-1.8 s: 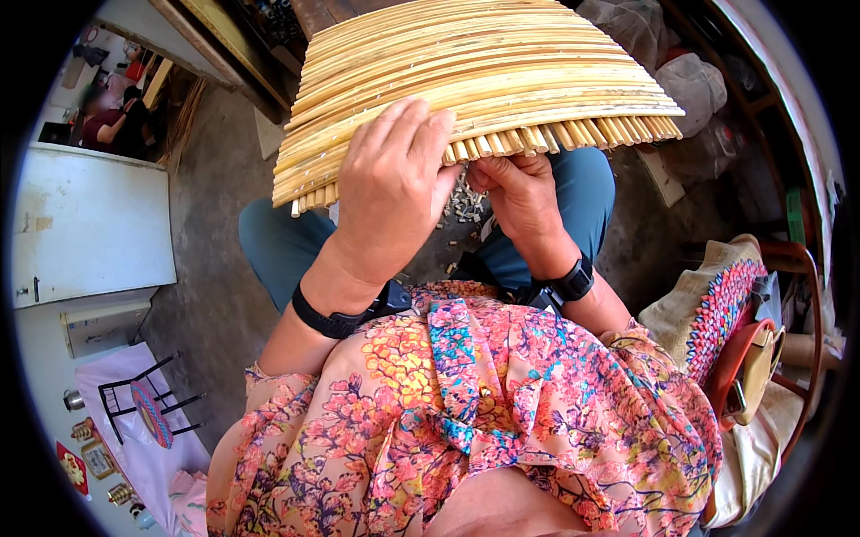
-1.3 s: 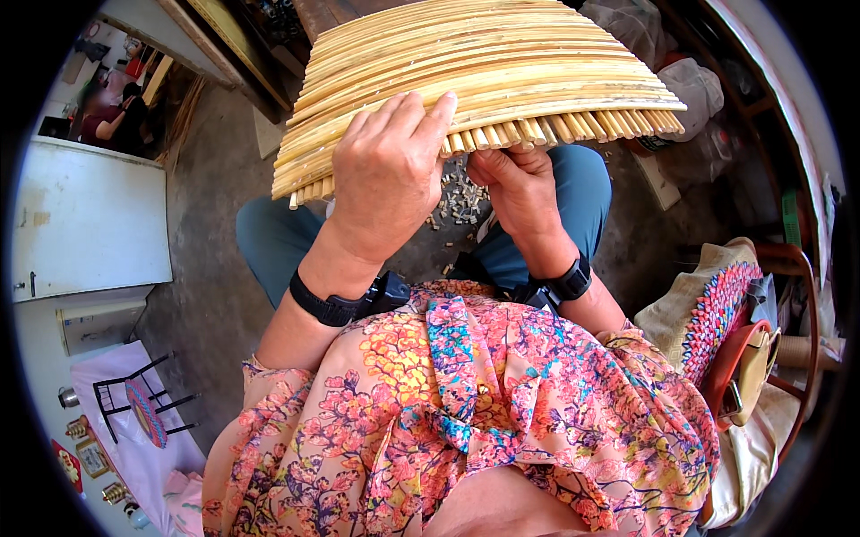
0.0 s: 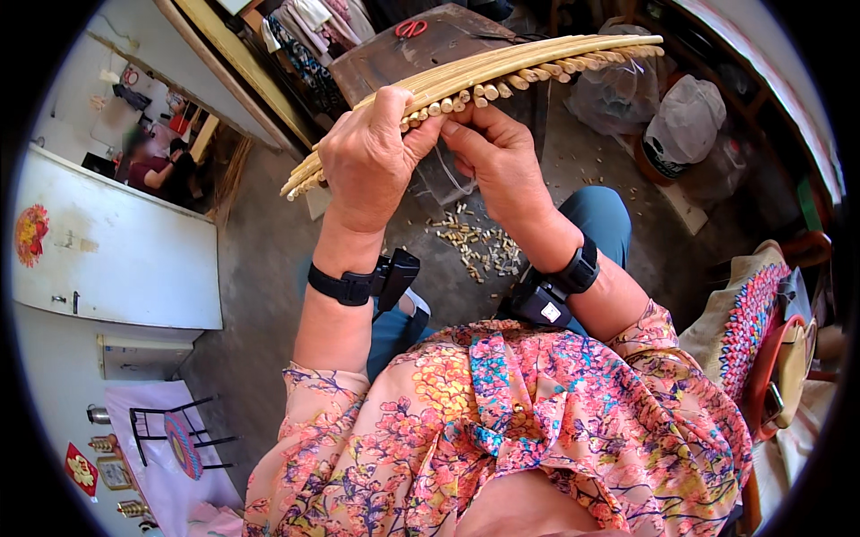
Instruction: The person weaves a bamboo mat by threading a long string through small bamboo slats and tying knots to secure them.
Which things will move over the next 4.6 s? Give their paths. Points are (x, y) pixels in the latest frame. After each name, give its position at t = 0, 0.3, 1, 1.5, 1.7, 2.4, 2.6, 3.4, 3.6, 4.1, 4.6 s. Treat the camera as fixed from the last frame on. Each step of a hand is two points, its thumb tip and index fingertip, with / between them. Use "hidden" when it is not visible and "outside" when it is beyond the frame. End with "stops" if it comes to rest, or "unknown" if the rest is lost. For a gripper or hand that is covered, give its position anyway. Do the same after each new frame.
bamboo slat mat: (470, 75) (393, 23) outside outside outside (476, 84) (476, 112) (480, 122) (482, 124) (475, 126) (475, 127)
needle with white string: (445, 164) (420, 89) (383, 29) (382, 33) (382, 34) (452, 166) (469, 194) hidden hidden hidden hidden
left hand: (444, 116)/(412, 102) (334, 11)/(313, 29) outside/(346, 3) outside/(351, 10) outside/(350, 11) (451, 131)/(426, 117) (465, 169)/(436, 141) (464, 185)/(445, 159) (470, 186)/(451, 158) (474, 180)/(448, 153) unknown
right hand: (449, 125)/(441, 122) (479, 111)/(475, 109) (397, 34)/(389, 38) (397, 36)/(386, 44) (398, 37)/(387, 45) (467, 153)/(451, 141) (477, 180)/(465, 170) (473, 186)/(469, 184) (481, 188)/(476, 186) (487, 189)/(477, 186) (490, 191)/(485, 190)

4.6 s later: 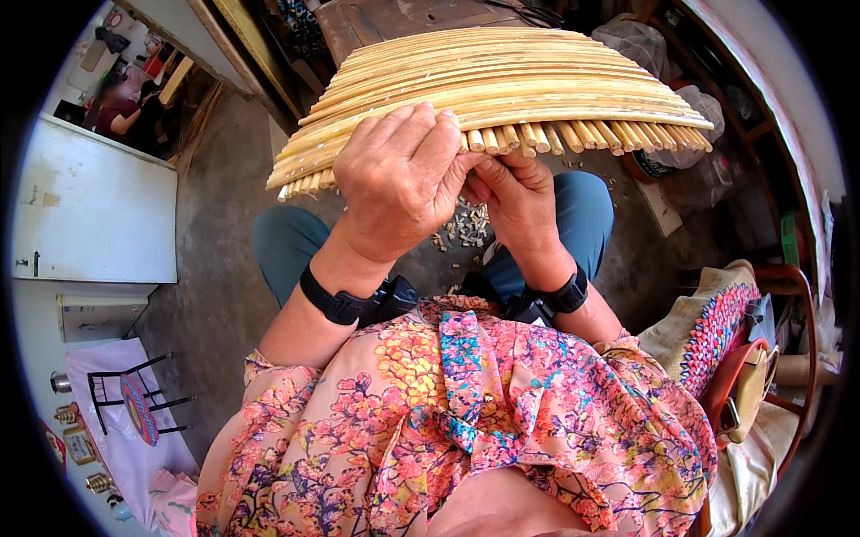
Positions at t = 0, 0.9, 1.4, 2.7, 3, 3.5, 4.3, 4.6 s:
bamboo slat mat: (477, 86) (477, 88) (475, 79) outside outside outside (497, 35) (498, 82)
needle with white string: hidden hidden hidden outside outside outside (452, 123) hidden
right hand: (478, 159)/(472, 158) (474, 161)/(466, 158) (469, 146)/(464, 132) outside outside outside (471, 104)/(455, 95) (486, 163)/(471, 155)

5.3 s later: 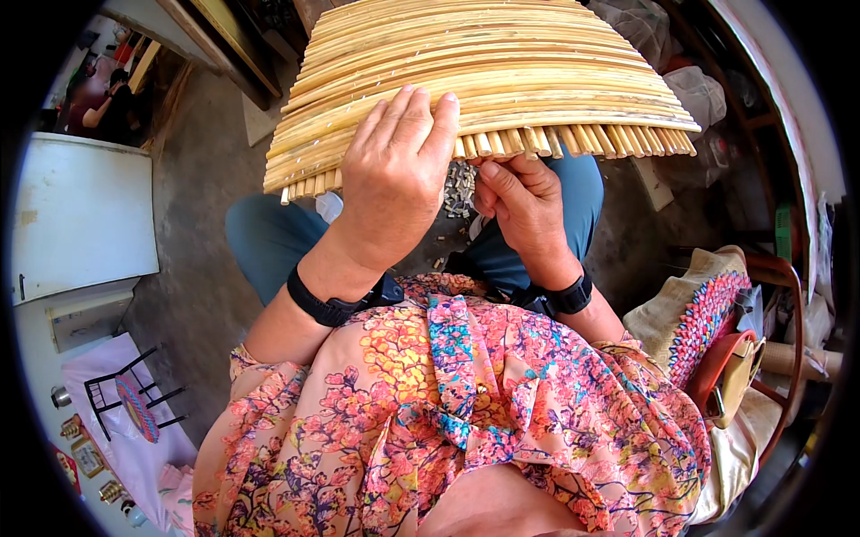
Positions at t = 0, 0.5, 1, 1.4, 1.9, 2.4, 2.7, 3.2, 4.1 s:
bamboo slat mat: (470, 77) (467, 77) (464, 81) (460, 87) (444, 84) (381, 67) (384, 61) (386, 52) (393, 36)
left hand: (422, 148)/(455, 96) (426, 149)/(456, 99) (435, 148)/(451, 107) (420, 159)/(451, 110) (404, 150)/(430, 107) (335, 131)/(353, 93) (310, 119)/(287, 80) (294, 102)/(313, 101) (331, 85)/(343, 89)
right hand: (485, 164)/(473, 159) (486, 162)/(476, 159) (484, 159)/(476, 165) (478, 168)/(472, 181) (462, 149)/(452, 142) (422, 145)/(408, 124) (477, 198)/(467, 189) (410, 91)/(408, 84) (340, 100)/(352, 89)

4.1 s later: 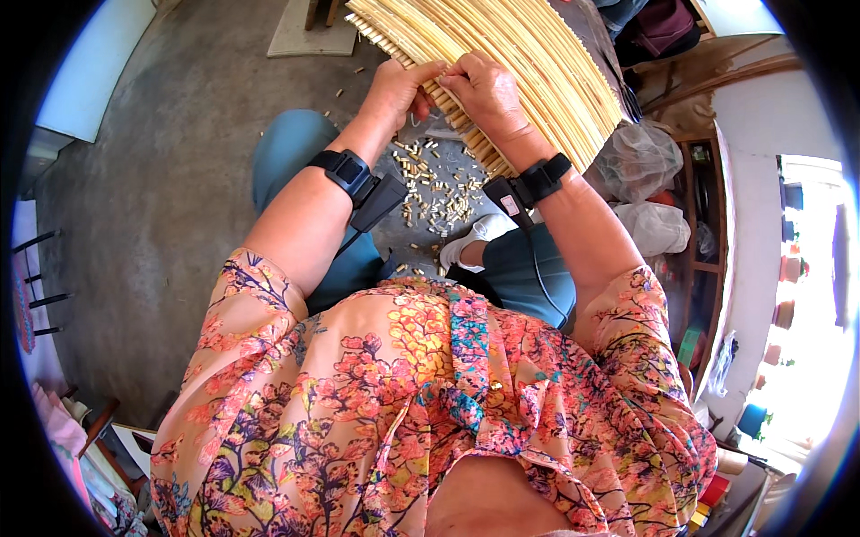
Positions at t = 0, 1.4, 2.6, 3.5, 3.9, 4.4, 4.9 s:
bamboo slat mat: (517, 64) (492, 69) (508, 72) (500, 62) (503, 63) (502, 68) (491, 66)
needle with white string: hidden (482, 58) (457, 72) (460, 68) (462, 71) (511, 70) (533, 68)
left hand: (443, 61)/(442, 70) (453, 63)/(450, 62) (427, 49)/(421, 46) (415, 57)/(429, 54) (415, 57)/(429, 55) (463, 86)/(459, 90) (459, 82)/(461, 76)
right hand: (442, 78)/(455, 76) (557, 3)/(539, 8) (470, 41)/(473, 38) (488, 35)/(490, 26) (488, 33)/(492, 26) (513, 9)/(513, 9) (581, 11)/(579, 7)

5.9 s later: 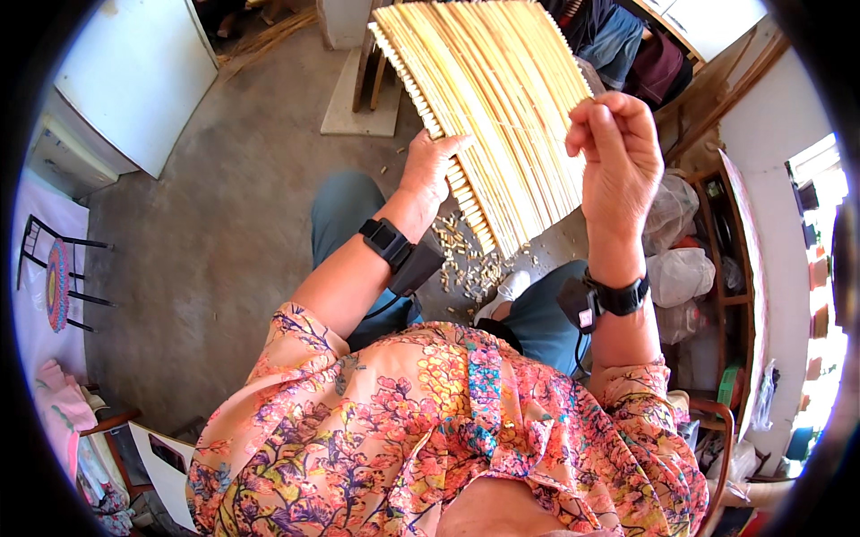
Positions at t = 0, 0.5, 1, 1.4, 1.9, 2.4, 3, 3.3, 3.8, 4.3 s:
bamboo slat mat: (494, 110) (543, 4) (571, 63) (588, 63) (567, 48) (572, 41) (570, 41) (571, 43) (570, 45) (560, 42)
needle with white string: (537, 128) (615, 109) (640, 131) (656, 134) (620, 81) (618, 50) (607, 57) (611, 58) (612, 59) (622, 30)
left hand: (470, 136)/(469, 120) (485, 31)/outside (532, 31)/(554, 2) (579, 18)/(620, 6) outside outside outside outside outside outside
right hand: (602, 110)/(602, 103) (721, 195)/(729, 191) (705, 192)/(707, 189) (707, 194)/(707, 191) (646, 86)/(651, 83) (629, 50)/(634, 51) (626, 51)/(632, 51) (629, 51)/(634, 53) (628, 52)/(637, 54) (624, 48)/(618, 45)

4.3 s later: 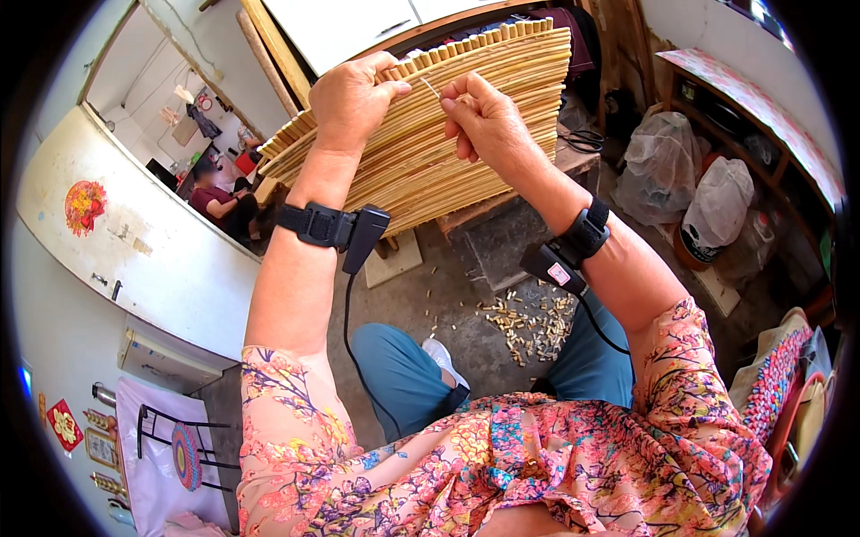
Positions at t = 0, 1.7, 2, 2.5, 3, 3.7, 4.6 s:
bamboo slat mat: (419, 137) (423, 136) (428, 141) (438, 149) (475, 246) (474, 206) (448, 161)
needle with white string: (433, 90) (429, 88) (440, 103) (460, 132) (527, 290) (514, 270) (464, 149)

